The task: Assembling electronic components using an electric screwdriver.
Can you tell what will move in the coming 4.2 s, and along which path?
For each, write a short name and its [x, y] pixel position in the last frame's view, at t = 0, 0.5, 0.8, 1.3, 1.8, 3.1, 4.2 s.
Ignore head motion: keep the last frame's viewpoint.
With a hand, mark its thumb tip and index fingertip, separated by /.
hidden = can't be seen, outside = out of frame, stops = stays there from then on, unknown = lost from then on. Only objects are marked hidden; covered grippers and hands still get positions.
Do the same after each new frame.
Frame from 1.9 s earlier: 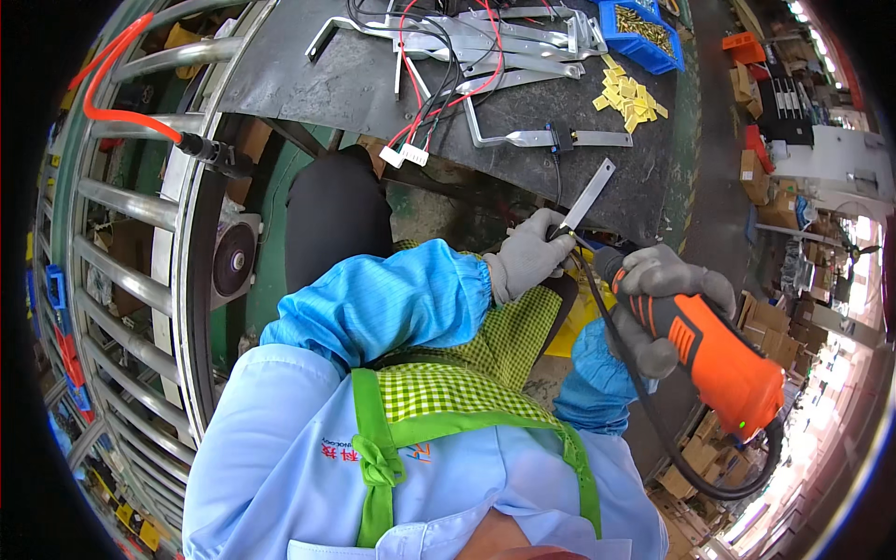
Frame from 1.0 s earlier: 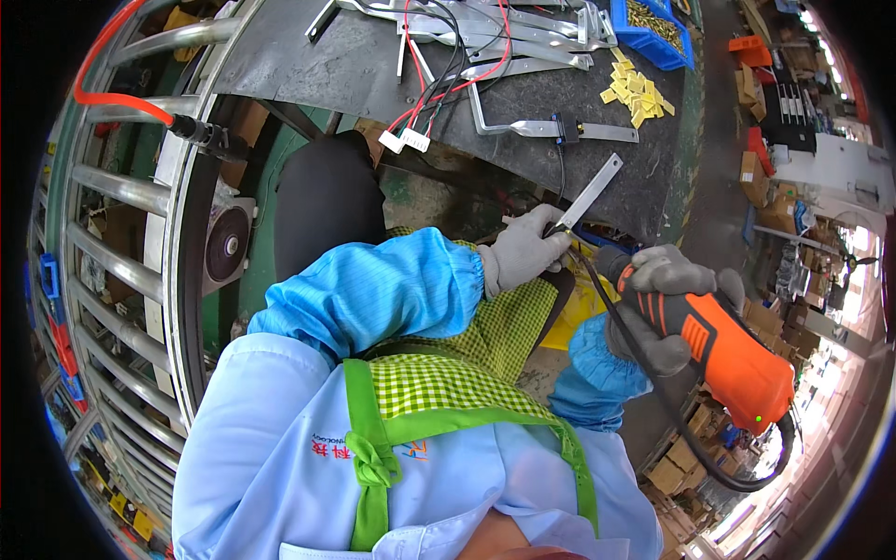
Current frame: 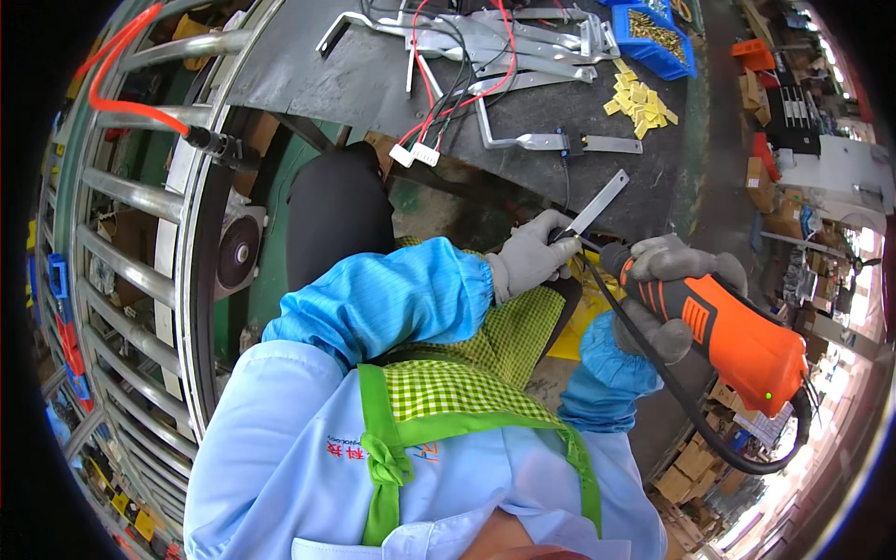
orange electric screwdriver: [714, 325] [682, 317] [672, 339] [654, 391] [666, 399] [699, 348] [707, 326]
left hand: [578, 243]/[572, 234] [573, 250]/[570, 241] [568, 252]/[566, 241] [561, 254]/[565, 237] [571, 258]/[571, 246] [577, 258]/[573, 246] [580, 259]/[576, 247]
right hand: [686, 358]/[725, 255] [632, 302]/[639, 274] [618, 313]/[647, 283] [629, 402]/[721, 336] [620, 419]/[732, 334] [651, 377]/[693, 265] [681, 360]/[722, 259]

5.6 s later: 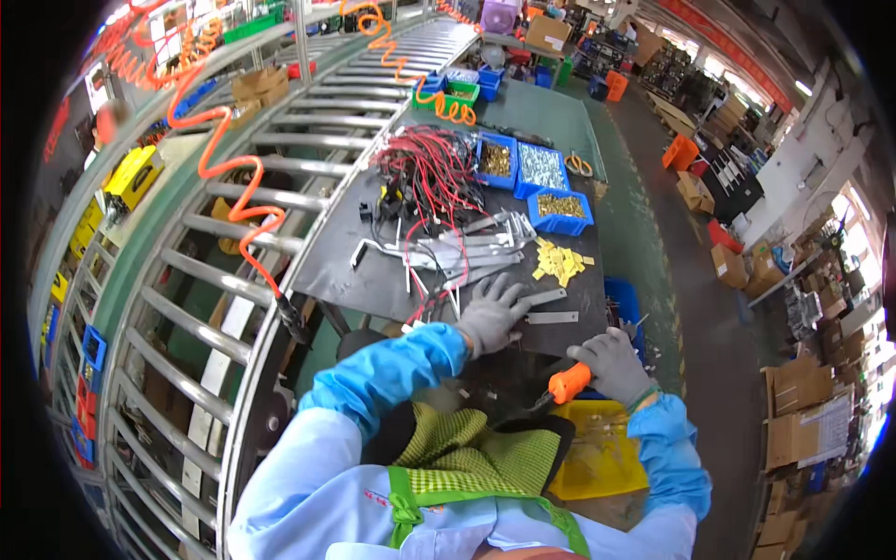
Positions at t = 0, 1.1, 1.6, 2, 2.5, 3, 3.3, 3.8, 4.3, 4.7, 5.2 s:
orange electric screwdriver: [577, 377] [570, 323] stops
bent silver metal bracket: [413, 255] [413, 255] [413, 255] [420, 252] [505, 197] [455, 256] [426, 240] [484, 128] [537, 68] [601, 7] [545, 59]
black switch with red and black wires and white connectors: [437, 269] [437, 269] [437, 269] [437, 269] [437, 269] [437, 269] [423, 273] [465, 224] [505, 184] [556, 134] [488, 138]
left hand: [516, 336]/[527, 300] [527, 332]/[525, 292] [523, 322]/[517, 294] [532, 347]/[540, 327] [478, 252]/[494, 238] [458, 246]/[462, 234] [316, 216]/[335, 207] [360, 213]/[363, 207] [454, 249]/[447, 232] [463, 247]/[451, 225] [498, 220]/[475, 173]
right hand: [589, 368]/[573, 353] [593, 320]/[591, 292] [560, 254]/[556, 230] [371, 253]/[364, 250] [504, 184]/[499, 172] [470, 289]/[464, 257] [425, 254]/[428, 241] [459, 161]/[472, 160] unknown

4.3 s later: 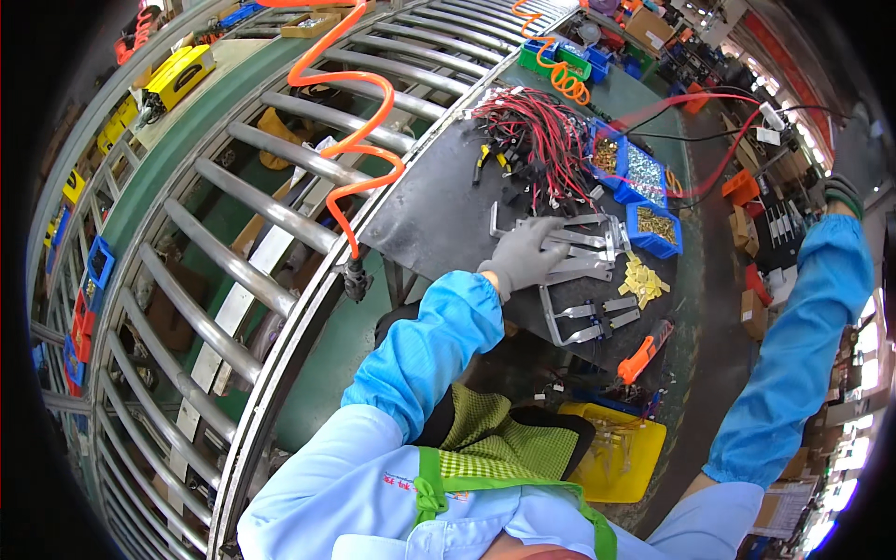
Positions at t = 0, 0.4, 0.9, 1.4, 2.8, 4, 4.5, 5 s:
bent silver metal bracket: [707, 99] [793, 85] [727, 100] [775, 137] [768, 181] hidden [792, 378] [704, 419]
black switch with red and black wires and white connectors: [634, 197] [714, 179] [643, 148] [708, 211] [703, 179] [779, 499] [680, 410] [631, 431]
left hand: [563, 245]/[555, 222] [571, 245]/[562, 217] [657, 256]/[652, 197] [672, 245]/[703, 221] [710, 189]/[711, 175] [574, 200]/[565, 190] [661, 420]/[673, 407] [609, 322]/[615, 329]

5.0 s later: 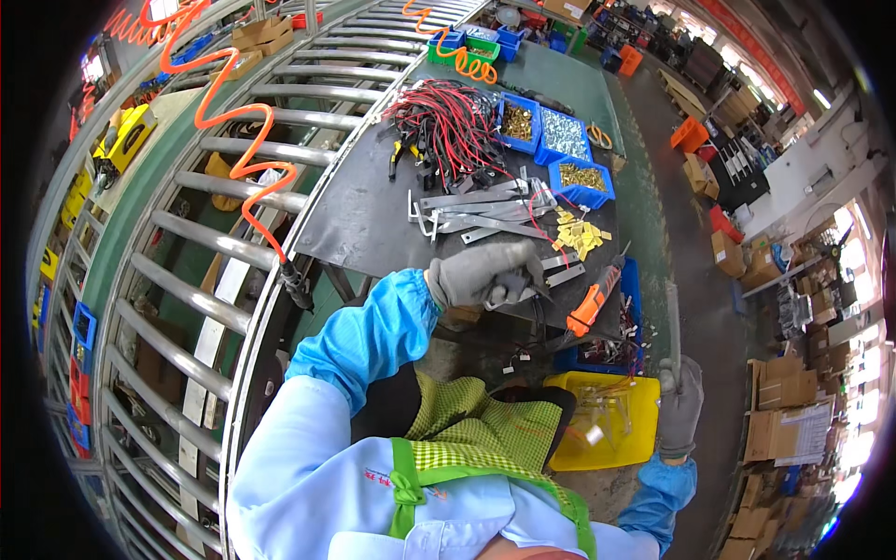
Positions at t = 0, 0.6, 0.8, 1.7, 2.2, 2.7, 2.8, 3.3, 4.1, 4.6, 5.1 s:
bent silver metal bracket: [675, 357] [539, 347] [530, 344] [543, 354] [532, 349] [535, 353] [528, 362] [519, 393] [517, 391] [532, 369] [550, 315]
black switch with red and black wires and white connectors: [602, 385] [531, 259] [542, 257] [550, 274] [550, 267] [545, 266] [547, 281] [547, 329] [542, 333] [526, 290] [542, 275]
left hand: [532, 272]/[543, 280] [510, 234]/[540, 239] [516, 245]/[542, 243] [528, 257]/[553, 257] [530, 256]/[552, 253] [535, 251]/[553, 273] [544, 264]/[552, 288] [547, 313]/[552, 330] [540, 308]/[544, 326] [524, 277]/[537, 291] [522, 264]/[558, 271]
right hand: [666, 376]/[665, 365] [540, 361]/[525, 365] [524, 360]/[515, 361] [538, 372]/[529, 384] [526, 366]/[514, 381] [535, 366]/[518, 381] [526, 374]/[510, 391] [511, 409]/[500, 429] [504, 413]/[496, 422] [544, 401]/[536, 397] [556, 345]/[545, 345]

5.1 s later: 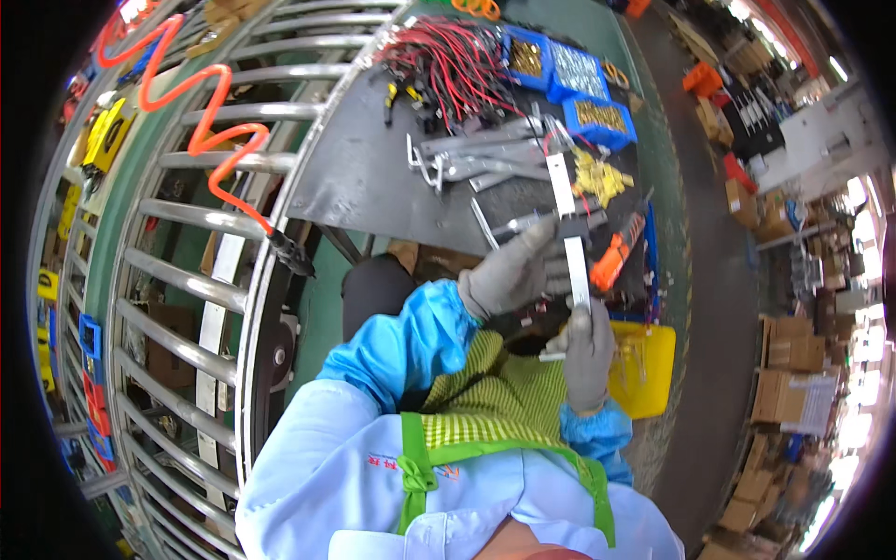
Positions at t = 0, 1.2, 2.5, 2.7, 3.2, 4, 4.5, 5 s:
bent silver metal bracket: [578, 273] [555, 242] [559, 235] [565, 246] [561, 262] [567, 261] [562, 234] [550, 223]
black switch with red and black wires and white connectors: [570, 228] [553, 251] [548, 251] [550, 260] [549, 268] [549, 268] [552, 243] [543, 232]
small yellow plate: hidden hidden [556, 246] [558, 257] [558, 266] [559, 266] [557, 240] [551, 231]
left hand: [548, 216]/[587, 223] [546, 243]/[562, 240] [549, 257]/[556, 234] [549, 265]/[557, 248] [551, 275]/[560, 262] [558, 278]/[566, 263] [554, 249]/[558, 237] [544, 238]/[549, 226]
right hand: [583, 306]/[570, 304] [660, 257]/[661, 245] [565, 258]/[561, 239] [571, 262]/[564, 241] [571, 271]/[562, 252] [576, 274]/[565, 246] [623, 122]/[622, 112] [624, 108]/[623, 96]

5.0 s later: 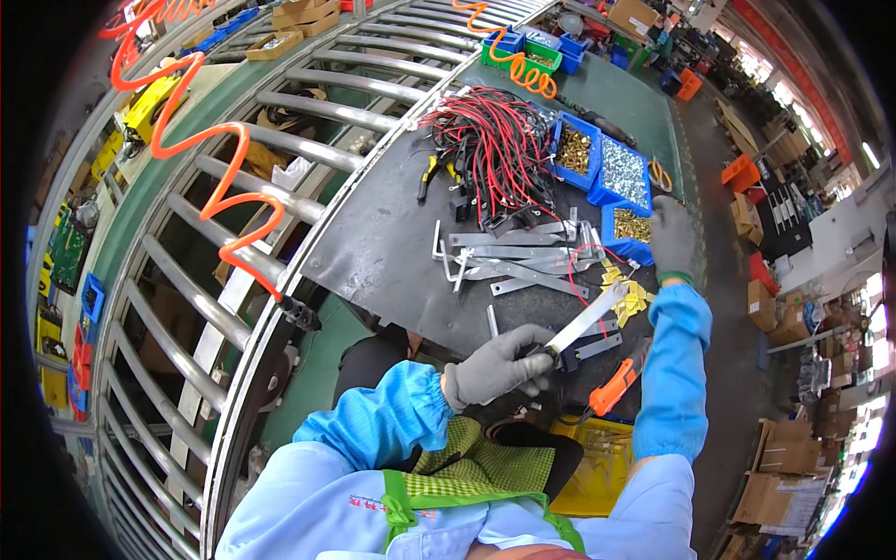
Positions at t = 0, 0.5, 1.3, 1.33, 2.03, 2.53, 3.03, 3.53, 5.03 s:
orange electric screwdriver: [619, 381] [619, 381] [619, 381] [619, 381] [618, 369] [724, 483] [664, 515] [657, 506] [643, 520]
bent silver metal bracket: [557, 344] [555, 342] [557, 382] [559, 383] [556, 343] [551, 339] [552, 349] [554, 349] [557, 366]
black switch with red and black wires and white connectors: [549, 353] [545, 354] [541, 386] [542, 387] [549, 351] [545, 347] [543, 357] [546, 357] [548, 372]
small yellow plate: [556, 357] [551, 348] [553, 384] [555, 385] [553, 347] [551, 345] [552, 354] [552, 355] hidden
left hand: [548, 360]/[556, 345] [545, 366]/[553, 339] [548, 416]/[559, 370] [549, 417]/[559, 371] [553, 361]/[555, 345] [553, 355]/[554, 342] [553, 367]/[554, 348] [554, 366]/[554, 350] [558, 382]/[558, 367]
right hand: [659, 217]/[661, 203] [553, 379]/[578, 356] [542, 410]/[572, 365] [543, 410]/[572, 367] [629, 361]/[624, 343] [729, 505]/[775, 449] outside/[727, 485] [624, 556]/[713, 465] [586, 558]/[643, 461]

